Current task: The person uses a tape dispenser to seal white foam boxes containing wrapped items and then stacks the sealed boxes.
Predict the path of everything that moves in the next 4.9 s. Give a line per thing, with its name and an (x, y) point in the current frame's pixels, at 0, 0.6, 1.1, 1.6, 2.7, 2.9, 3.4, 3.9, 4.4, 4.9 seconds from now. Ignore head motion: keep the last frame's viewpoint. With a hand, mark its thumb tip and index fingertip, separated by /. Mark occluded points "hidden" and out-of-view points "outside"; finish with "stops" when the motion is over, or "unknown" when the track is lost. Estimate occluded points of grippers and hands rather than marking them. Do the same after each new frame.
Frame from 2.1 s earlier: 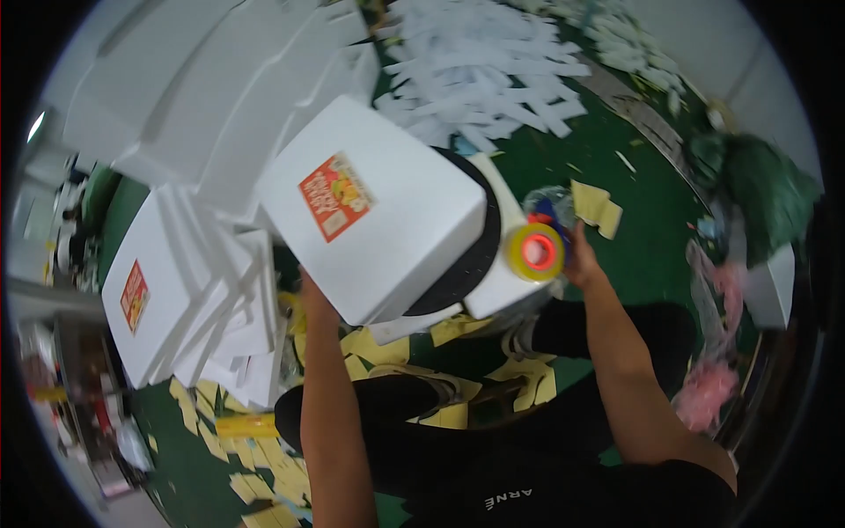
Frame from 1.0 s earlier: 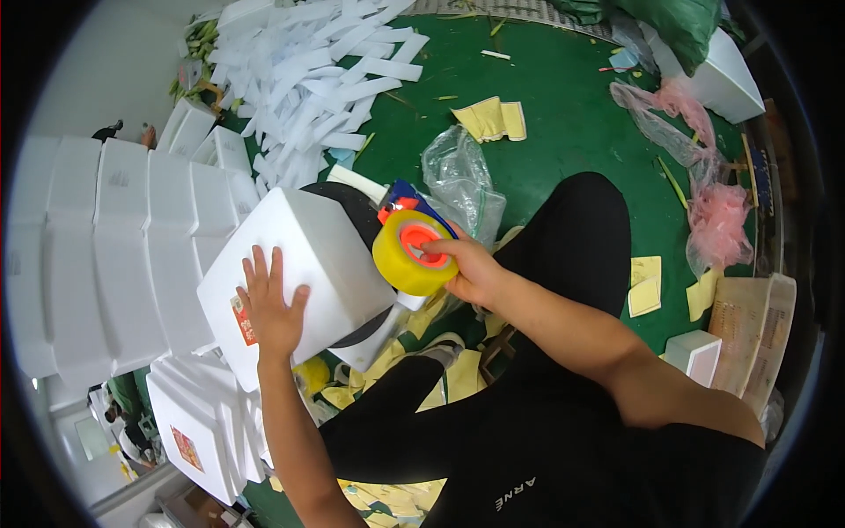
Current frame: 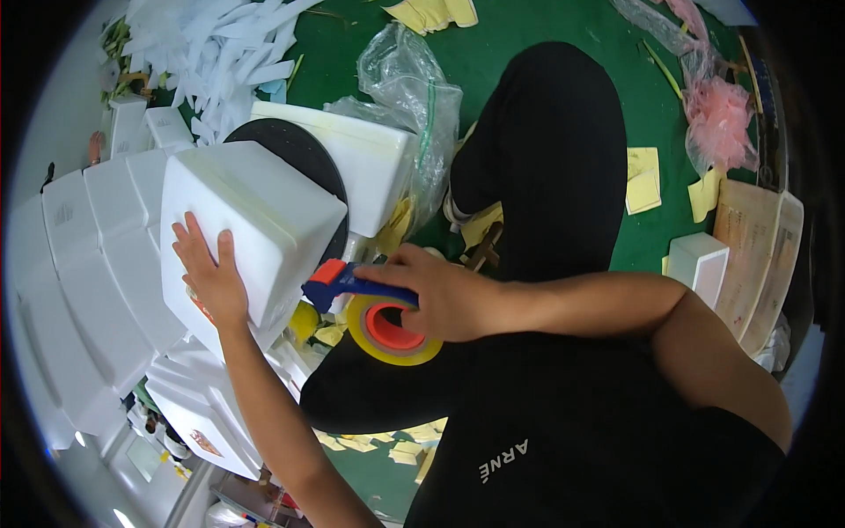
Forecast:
tape dispenser with yellow tape roll: (383, 317) (344, 223) (469, 314) (405, 349) (316, 372) (279, 350) (251, 130) (292, 154) (281, 154) (332, 220)
white foam box with labelled lid: (251, 244) (254, 249) (231, 197) (216, 210) (220, 229) (215, 216) (214, 222) (248, 311) (241, 317) (232, 296)
black round turntable: (301, 172) (312, 196) (325, 224) (309, 204) (291, 219) (289, 202) (246, 166) stops
left hand: (228, 233)/(193, 214) (260, 305)/(229, 275) (225, 212)/(209, 177) (185, 229)/(171, 202) (192, 235)/(179, 217) (191, 229)/(175, 209) (195, 283)/(193, 281) (304, 358)/(285, 331) (181, 427)/(141, 412) (216, 373)/(171, 284)
right hand: (408, 320)/(367, 270) (373, 229)/(352, 171) (495, 321)/(466, 258) (429, 355)/(395, 304) (323, 379)/(281, 346) (274, 345)/(256, 335) (242, 149)/(230, 148) (289, 158)/(267, 173) (292, 150)/(285, 118) (347, 216)/(309, 186)

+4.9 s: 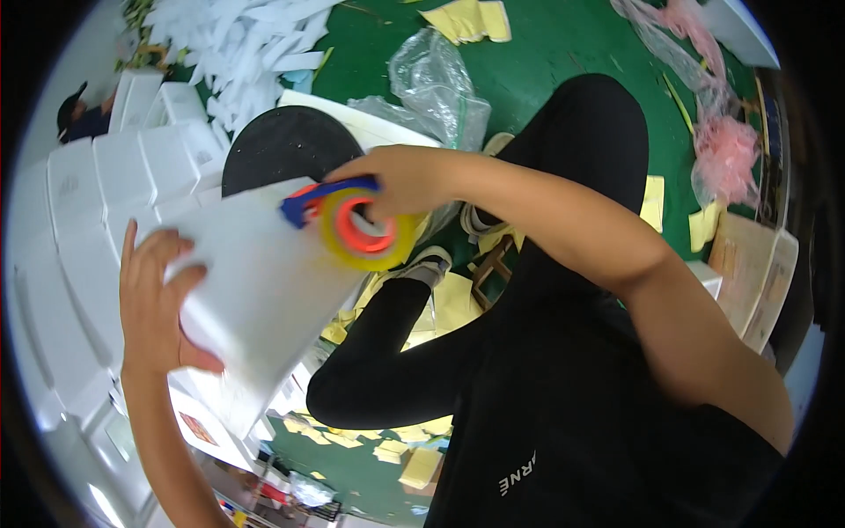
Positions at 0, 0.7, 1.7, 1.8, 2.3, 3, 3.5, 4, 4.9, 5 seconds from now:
tape dispenser with yellow tape roll: (360, 222) (355, 315) (252, 205) (225, 197) (309, 117) (465, 285) (350, 293) (461, 259) (284, 384) (308, 422)
white foam box with labelled lid: (257, 290) (268, 167) (270, 293) (237, 284) (250, 248) (246, 212) (221, 190) (262, 254) (334, 436) (381, 463)
black round turntable: (291, 156) (264, 311) (279, 166) (279, 166) (279, 166) (338, 173) (332, 213) (295, 154) stops
left hand: (236, 367)/(193, 274) (161, 201)/(134, 163) (255, 389)/(251, 324) (224, 357)/(228, 311) (220, 264)/(186, 224) (174, 223)/(160, 240) (216, 209)/(198, 181) (292, 354)/(262, 339) (379, 507)/(366, 500) (418, 499)/(408, 487)
right hand: (377, 220)/(338, 186) (370, 312)/(337, 275) (271, 205)/(247, 193) (235, 191)/(218, 180) (321, 119)/(312, 89) (487, 292)/(468, 240) (363, 287)/(324, 269) (474, 252)/(441, 262) (339, 403)/(323, 387) (350, 448)/(343, 433)

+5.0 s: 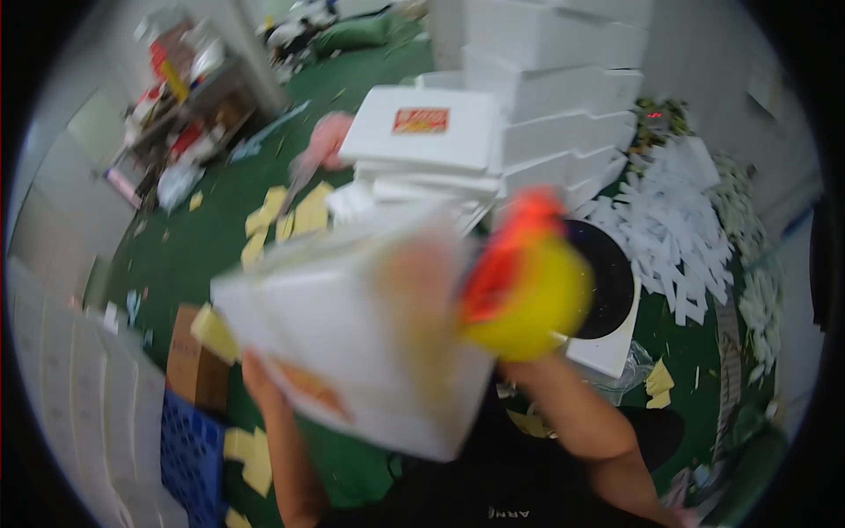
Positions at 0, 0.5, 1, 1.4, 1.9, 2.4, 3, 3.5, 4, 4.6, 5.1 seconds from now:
tape dispenser with yellow tape roll: (524, 284) (340, 355) (548, 363) (605, 330) (682, 298) (644, 341) (638, 360) (629, 354) (614, 338) (601, 336) (583, 324)
white foam box with labelled lid: (363, 330) (354, 399) (365, 395) (376, 392) (392, 386) stops
white foam box of wrapped produce: outside outside outside outside (626, 237) (593, 258) (596, 257) (596, 257) (596, 277) (592, 277) (572, 253)
white foam lid with red label: (422, 128) (422, 128) (422, 128) (422, 128) (422, 128) (422, 128) (451, 170) (318, 94) (619, 255) (609, 242) (576, 229)
left hand: (252, 354)/(267, 343) (300, 330)/(302, 334) (548, 6)/outside outside (587, 256)/(592, 217) (442, 209)/(452, 163) (391, 211)/(412, 170) (315, 166)/(302, 157) (569, 285)/(589, 255) (577, 275)/(596, 246) (573, 209)/(571, 182)
right hand: (485, 318)/(461, 306) (377, 350)/(359, 354) (542, 373)/(525, 351) (605, 319)/(587, 301) (668, 288)/(654, 268) (629, 338)/(632, 325) (627, 353)/(625, 342) (615, 353)/(615, 341) (612, 346)/(599, 338) (599, 341)/(580, 334) (584, 333)/(571, 329)

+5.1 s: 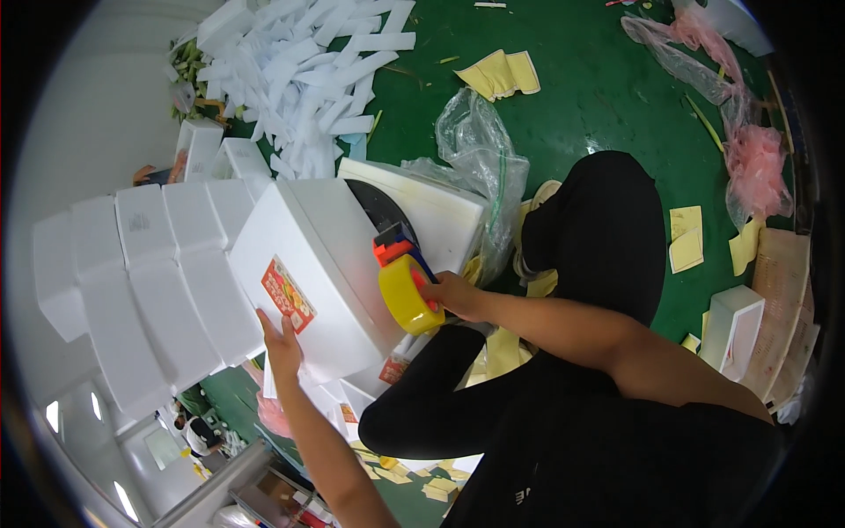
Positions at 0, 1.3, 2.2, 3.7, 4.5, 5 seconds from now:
tape dispenser with yellow tape roll: (408, 284) (470, 374) (483, 389) (410, 190) (481, 273) (492, 388)
white foam box of wrapped produce: (330, 277) (347, 275) (331, 278) (336, 278) (337, 294) (291, 255)
white foam lid with red label: (301, 284) (314, 286) (298, 284) (355, 340) (364, 299) (350, 267)
black round turntable: (383, 218) (398, 223) (399, 268) (398, 312) (402, 273) (378, 281)
left hand: (279, 317)/(253, 310) (319, 253)/(303, 219) (320, 294)/(296, 269) (311, 385)/(307, 362) (289, 224)/(271, 202) (286, 302)/(260, 277)
right hand: (418, 290)/(416, 295) (493, 372)/(465, 330) (501, 394)/(475, 346) (420, 189)/(403, 186) (502, 271)/(467, 234) (508, 386)/(472, 352)

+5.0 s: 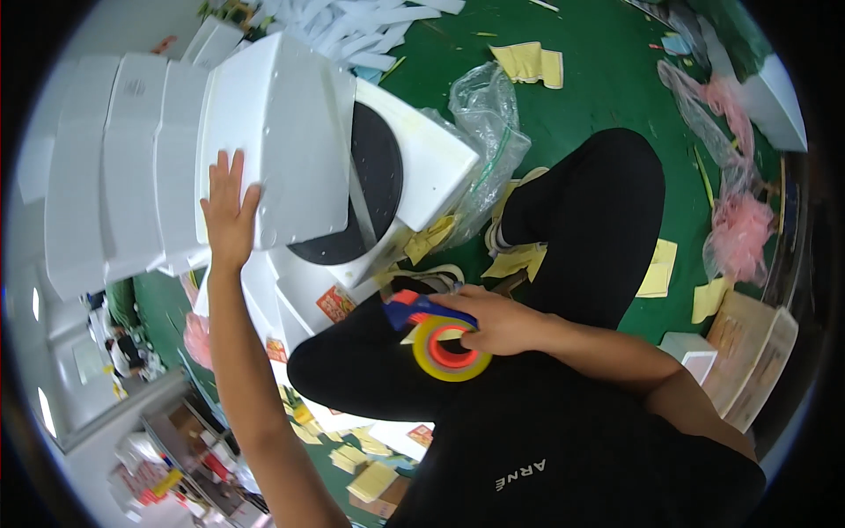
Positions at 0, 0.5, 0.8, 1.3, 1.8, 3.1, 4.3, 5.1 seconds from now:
tape dispenser with yellow tape roll: (445, 338) (420, 287) (308, 105) (339, 129) (360, 160) (469, 378) (478, 125) (415, 451)
white foam box of wrapped produce: (277, 145) (279, 144) (265, 165) (275, 212) (285, 200) (327, 176) (357, 240) (392, 481)
white foam lid with red label: (335, 171) (331, 143) (284, 193) (215, 289) hidden hidden (332, 199) (385, 499)
black round turntable: (359, 191) (358, 180) (362, 190) (362, 190) (362, 190) (343, 214) (389, 185) (389, 185)
left hand: (257, 186)/(239, 155) (194, 188)/(210, 177) (243, 220)/(226, 203) (254, 279)/(263, 258) (240, 218)/(242, 146) (212, 132)/(208, 109) (279, 327)/(278, 302) outside/(414, 515)
right hand: (463, 339)/(433, 294) (405, 272)/(377, 253) (323, 112)/(306, 112) (351, 134)/(342, 121) (376, 158)/(351, 131) (487, 387)/(470, 339) (457, 160)/(432, 172) (415, 445)/(402, 439)

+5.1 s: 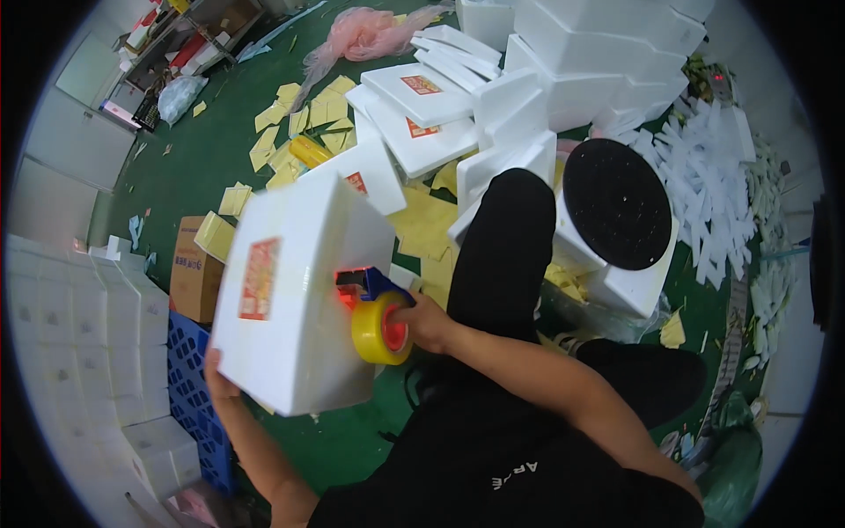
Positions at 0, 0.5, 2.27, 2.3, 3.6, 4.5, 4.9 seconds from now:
tape dispenser with yellow tape roll: (378, 318) (373, 343) (649, 312) (646, 320) (616, 314) (617, 298) (644, 294)
white foam box of wrapped produce: (304, 293) (313, 329) hidden hidden hidden hidden hidden
white foam lid with red label: (268, 288) (304, 326) hidden hidden hidden hidden hidden
white foam lid with red label: hidden hidden (474, 108) (463, 120) (639, 177) (672, 186) (669, 198)
left hand: (221, 352)/(231, 325) (269, 309)/(249, 310) (531, 152)/(532, 132) (497, 147)/(497, 131) (629, 139)/(629, 119) (652, 182)/(673, 174) (653, 189)/(672, 171)
right hand: (396, 318)/(385, 297) (366, 335)/(360, 334) (652, 302)/(646, 291) (649, 307)/(642, 295) (624, 302)/(620, 288) (613, 303)/(612, 299) (642, 302)/(640, 295)

